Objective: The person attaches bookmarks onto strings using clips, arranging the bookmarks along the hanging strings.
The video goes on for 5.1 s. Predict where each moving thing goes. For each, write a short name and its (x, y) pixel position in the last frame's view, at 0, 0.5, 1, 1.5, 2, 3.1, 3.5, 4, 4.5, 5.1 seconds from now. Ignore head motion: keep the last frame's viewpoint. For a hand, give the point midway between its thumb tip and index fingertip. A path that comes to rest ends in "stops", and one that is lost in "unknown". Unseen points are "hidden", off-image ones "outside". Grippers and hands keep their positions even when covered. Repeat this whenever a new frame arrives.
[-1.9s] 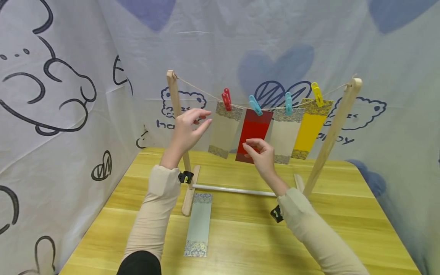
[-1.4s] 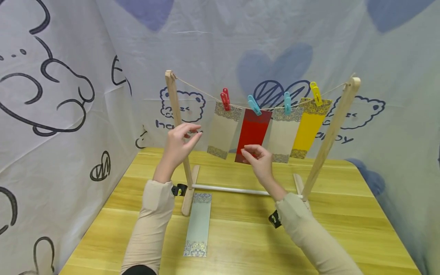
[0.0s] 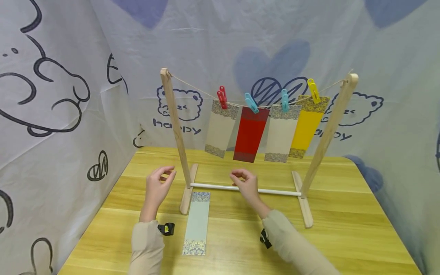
pale green bookmark with patterned ends: (197, 222) (197, 222) (197, 222) (197, 222) (197, 223) (204, 234) (204, 234) (212, 238) (210, 236) (213, 230)
left hand: (176, 168) (169, 182) (163, 198) (158, 210) (155, 217) (159, 216) (160, 217) (157, 216) (153, 213) (156, 212)
right hand: (229, 172) (221, 183) (214, 193) (204, 212) (204, 214) (211, 214) (210, 209) (215, 209) (219, 210) (221, 203)

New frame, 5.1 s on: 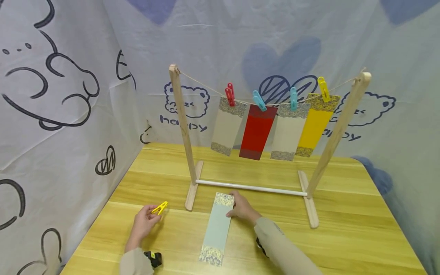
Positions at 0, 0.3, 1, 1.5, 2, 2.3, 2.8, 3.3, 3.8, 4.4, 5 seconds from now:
pale green bookmark with patterned ends: (217, 228) (217, 222) (214, 216) (210, 206) (210, 190) (210, 180) (207, 169) (205, 160) (205, 152) (202, 139) (202, 132)
yellow plastic clothespin: (159, 209) (159, 207) (163, 203) (160, 194) (160, 178) (165, 168) (165, 157) (167, 149) (167, 141) (168, 124) (172, 107)
left hand: (161, 208) (161, 206) (162, 199) (156, 192) (156, 177) (161, 167) (163, 156) (163, 150) (163, 141) (164, 125) (167, 109)
right hand: (226, 201) (227, 193) (222, 189) (219, 180) (219, 167) (217, 158) (215, 147) (212, 140) (212, 131) (212, 121) (213, 115)

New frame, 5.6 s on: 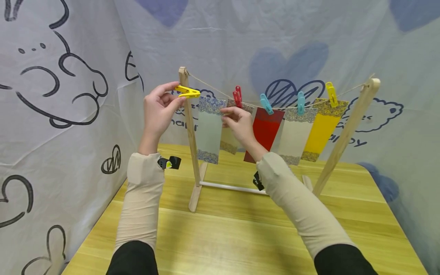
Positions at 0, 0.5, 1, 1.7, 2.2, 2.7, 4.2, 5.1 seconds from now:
yellow plastic clothespin: (188, 92) (199, 80) (206, 73) (208, 80) (209, 84) (211, 82) (211, 84) (211, 87)
left hand: (183, 93) (196, 80) (203, 71) (203, 76) (205, 80) (208, 77) (207, 77) (207, 81)

